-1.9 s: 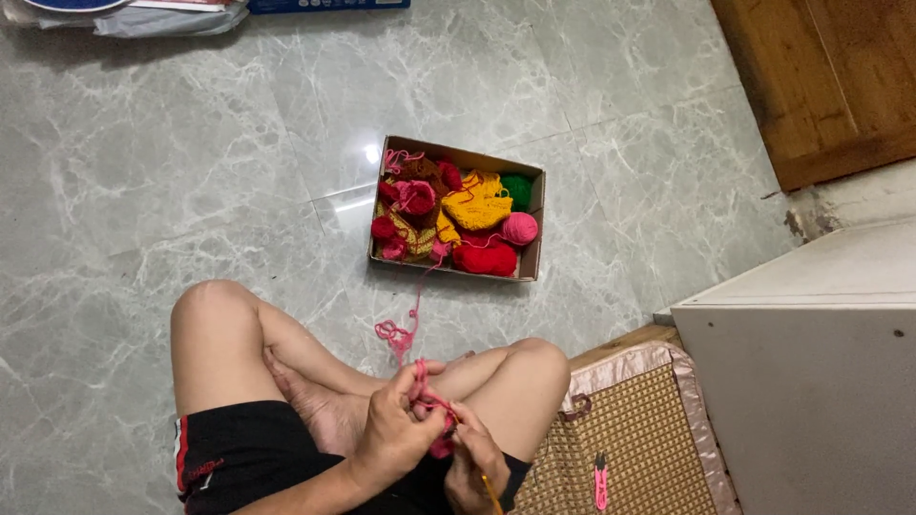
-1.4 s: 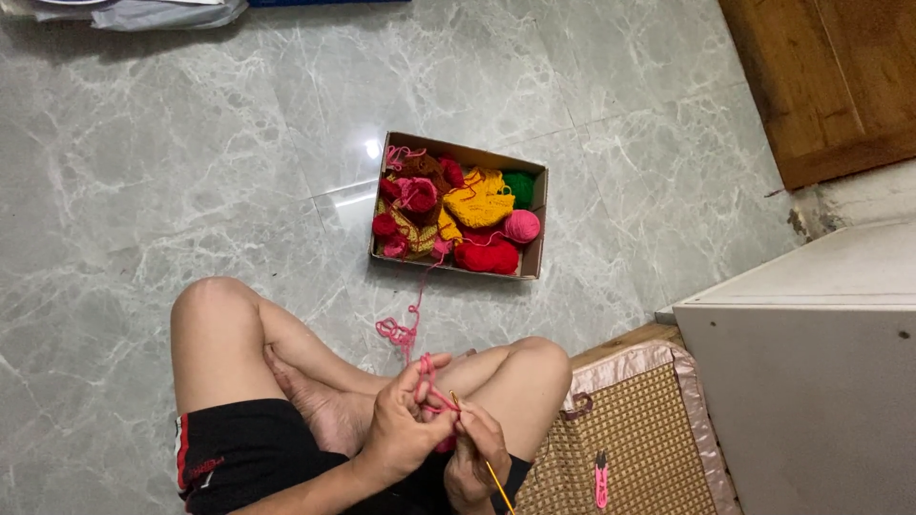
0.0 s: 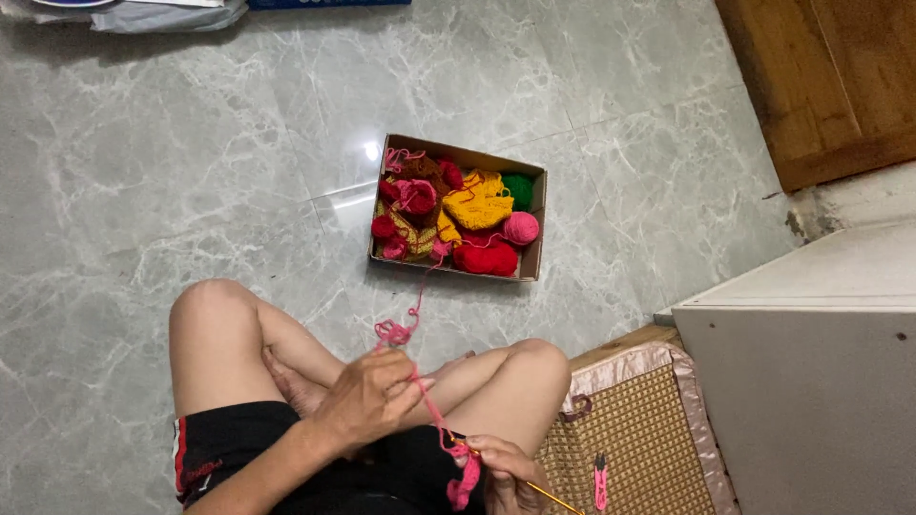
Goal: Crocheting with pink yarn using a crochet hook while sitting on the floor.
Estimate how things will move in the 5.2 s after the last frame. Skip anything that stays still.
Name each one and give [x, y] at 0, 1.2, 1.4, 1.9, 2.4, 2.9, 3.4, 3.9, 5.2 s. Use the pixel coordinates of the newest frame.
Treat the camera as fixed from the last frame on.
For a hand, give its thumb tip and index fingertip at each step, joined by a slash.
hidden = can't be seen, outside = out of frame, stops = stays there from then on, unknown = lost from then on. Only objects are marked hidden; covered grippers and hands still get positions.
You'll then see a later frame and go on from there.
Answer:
gold crochet hook: [518, 479] [489, 465] [484, 460] [488, 456] [512, 468] [495, 447] [495, 459] [472, 442] [485, 449]
pink crochet piece with yarn: [464, 478] [462, 456] [461, 455] [457, 456] [449, 458] [472, 466] [468, 462] [474, 427] [465, 444]
left hand: [425, 384]/[398, 393] [458, 444]/[452, 368] [459, 442]/[438, 354] [456, 439]/[453, 363] [448, 433]/[450, 362] [457, 450]/[462, 382] [466, 450]/[470, 370] [459, 446]/[450, 356] [458, 440]/[470, 378]
right hand: [500, 473]/[487, 459] [472, 462]/[471, 446] [470, 462]/[474, 446] [483, 465]/[480, 447] [509, 477]/[503, 458] [491, 453]/[482, 439] [491, 468]/[479, 444] [460, 461]/[467, 448] [489, 471]/[482, 448]

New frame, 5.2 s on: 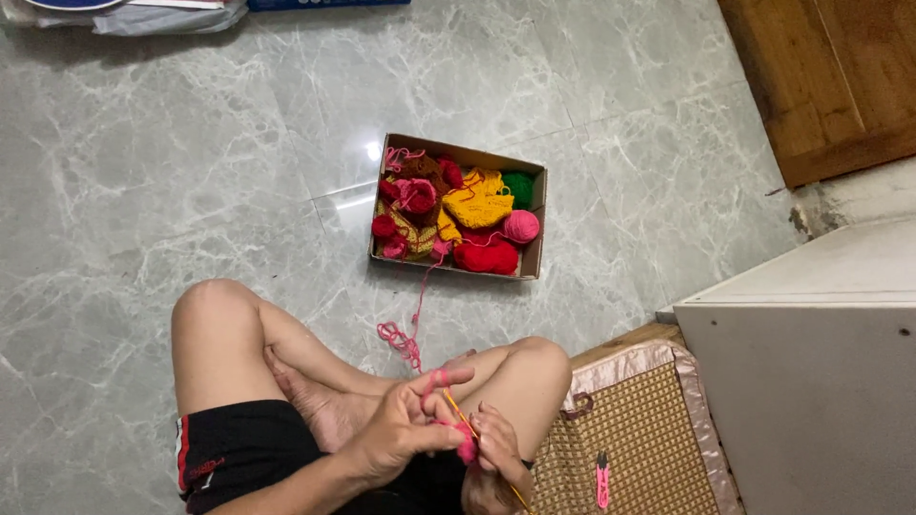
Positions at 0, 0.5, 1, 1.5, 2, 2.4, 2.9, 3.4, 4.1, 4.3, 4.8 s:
gold crochet hook: [485, 449] [502, 473] [488, 442] [511, 461] [533, 490] [495, 478] [492, 461] [513, 451] [519, 448] [513, 446] [515, 431]
pink crochet piece with yarn: [465, 443] [426, 450] [475, 440] [503, 479] [478, 509] [479, 489] [479, 478] [491, 464] [500, 448] [496, 449] [486, 454]
left hand: [457, 440]/[469, 378] [422, 435]/[433, 415] [469, 445]/[462, 357] [411, 372]/[408, 330] [432, 450]/[452, 354] [432, 463]/[468, 367] [441, 387]/[460, 360] [479, 467]/[433, 321] [475, 438]/[454, 338] [479, 444]/[454, 338] [462, 448]/[446, 335]
right hand: [489, 471]/[482, 448] [513, 491]/[496, 469] [498, 450]/[486, 434] [531, 454]/[523, 452] [526, 507]/[510, 507] [506, 475]/[493, 470] [506, 458]/[489, 456] [518, 453]/[506, 445] [534, 478]/[526, 455] [527, 460]/[518, 443] [543, 431]/[520, 429]

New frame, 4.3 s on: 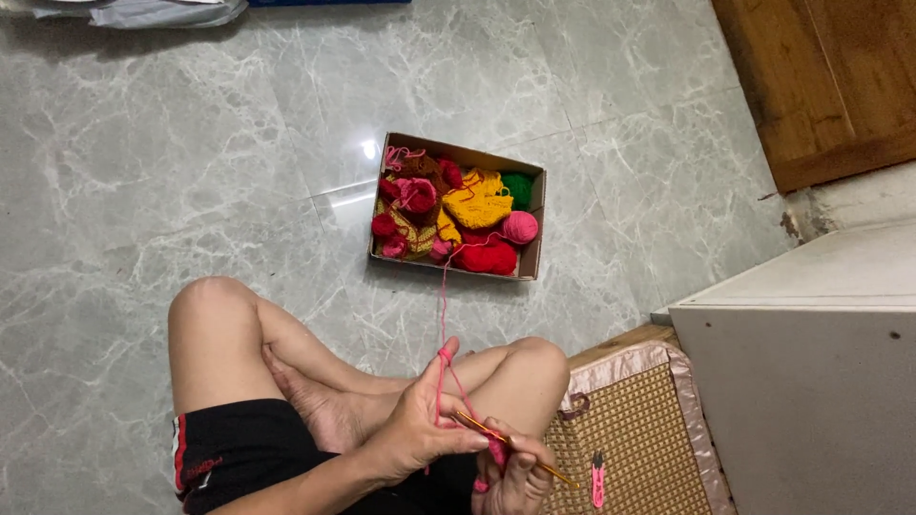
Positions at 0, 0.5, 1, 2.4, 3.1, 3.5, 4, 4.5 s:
gold crochet hook: [512, 448] [514, 434] [516, 435] [479, 472] [495, 468] [517, 452] [497, 434] [493, 449]
pink crochet piece with yarn: [495, 451] [485, 456] [487, 458] [466, 432] [475, 445] [480, 442] [475, 440] [472, 447]
left hand: [479, 446]/[454, 340] [462, 449]/[446, 337] [461, 461]/[456, 351] [454, 421]/[438, 343] [447, 413]/[448, 359] [441, 414]/[450, 351] [453, 432]/[458, 359] [460, 431]/[445, 349]
right hand: [526, 462]/[517, 445] [541, 434]/[518, 432] [545, 436]/[523, 433] [466, 459]/[477, 451] [498, 481]/[500, 465] [520, 454]/[516, 447] [510, 445]/[502, 429] [494, 457]/[490, 443]

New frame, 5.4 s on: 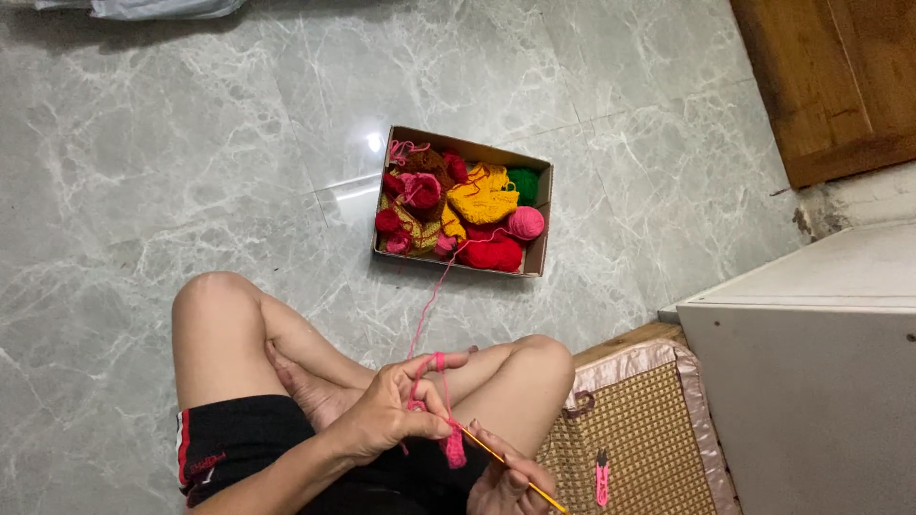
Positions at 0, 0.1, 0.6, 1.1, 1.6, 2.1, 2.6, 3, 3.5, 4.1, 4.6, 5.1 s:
gold crochet hook: [511, 469] [515, 462] [479, 441] [504, 467] [503, 439] [491, 425] [497, 429] [496, 430] [497, 443] [482, 455] [509, 468] [504, 445]
pink crochet piece with yarn: [454, 445] [452, 448] [459, 454] [441, 447] [444, 440] [472, 447] [477, 447] [479, 446] [475, 446] [465, 461] [446, 465] [464, 443]
left hand: [446, 434]/[463, 361] [445, 432]/[465, 368] [462, 432]/[470, 406] [435, 422]/[453, 390] [445, 423]/[443, 388] [468, 438]/[471, 372] [462, 442]/[443, 345] [457, 446]/[449, 349] [459, 439]/[443, 349] [452, 450]/[437, 343] [440, 450]/[455, 351] [451, 435]/[444, 340]
right hand: [522, 484]/[510, 465] [530, 479]/[520, 462] [456, 457]/[469, 437] [513, 487]/[503, 462] [522, 450]/[509, 435] [510, 435]/[496, 420] [519, 438]/[504, 423] [517, 440]/[504, 427] [509, 456]/[503, 439] [495, 482]/[487, 455] [523, 487]/[508, 469] [521, 458]/[509, 440]

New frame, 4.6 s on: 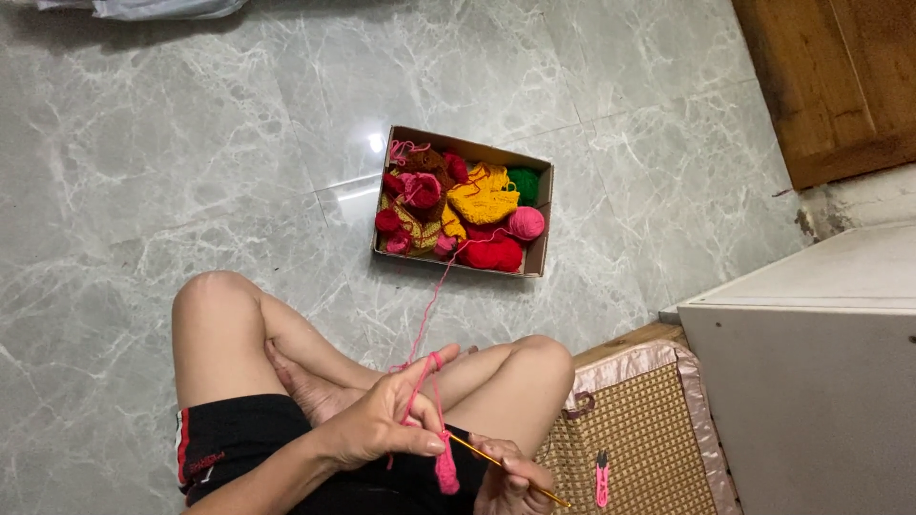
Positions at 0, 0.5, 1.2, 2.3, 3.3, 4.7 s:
gold crochet hook: [508, 468] [503, 445] [500, 446] [519, 437] [498, 471] [530, 470]
pink crochet piece with yarn: [445, 465] [463, 443] [471, 440] [476, 451] stops
left hand: [439, 450]/[454, 350] [450, 434]/[444, 340] [459, 435]/[453, 356] [446, 437]/[460, 387] [454, 428]/[463, 389] [442, 429]/[458, 406]
right hand: [523, 487]/[507, 469] [520, 458]/[508, 440] [489, 443]/[496, 436] [521, 439]/[508, 435] [510, 497]/[501, 472] [528, 477]/[515, 458]

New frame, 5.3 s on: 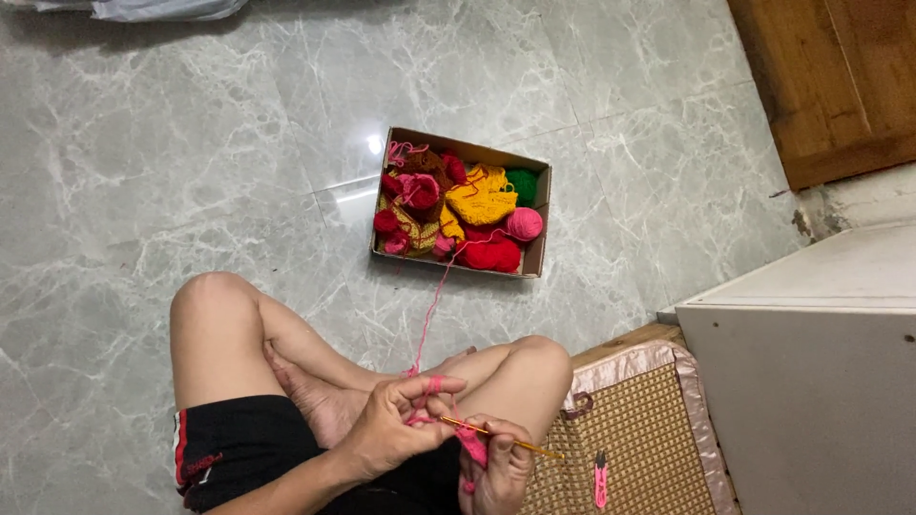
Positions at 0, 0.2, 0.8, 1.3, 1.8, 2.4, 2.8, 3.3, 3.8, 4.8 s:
gold crochet hook: [498, 436] [499, 439] [479, 460] [501, 468] [522, 460] [529, 463] [526, 468] [497, 440] [509, 432] [510, 442]
pink crochet piece with yarn: [472, 445] [474, 446] [466, 444] [469, 456] [467, 463] [471, 469] [467, 472] [474, 454] [485, 450] [482, 456]
left hand: [448, 432]/[463, 389] [448, 444]/[466, 382] [461, 438]/[465, 382] [454, 448]/[470, 407] [439, 446]/[440, 434] [450, 456]/[456, 429] [444, 457]/[452, 431] [470, 444]/[465, 419] [468, 440]/[472, 417] [470, 456]/[469, 372]
right hand: [504, 443]/[494, 429] [505, 444]/[495, 428] [464, 449]/[472, 434] [508, 486]/[502, 464] [533, 468]/[519, 456] [532, 470]/[518, 455] [529, 476]/[518, 462] [497, 445]/[485, 432] [514, 432]/[505, 427] [509, 443]/[500, 436]

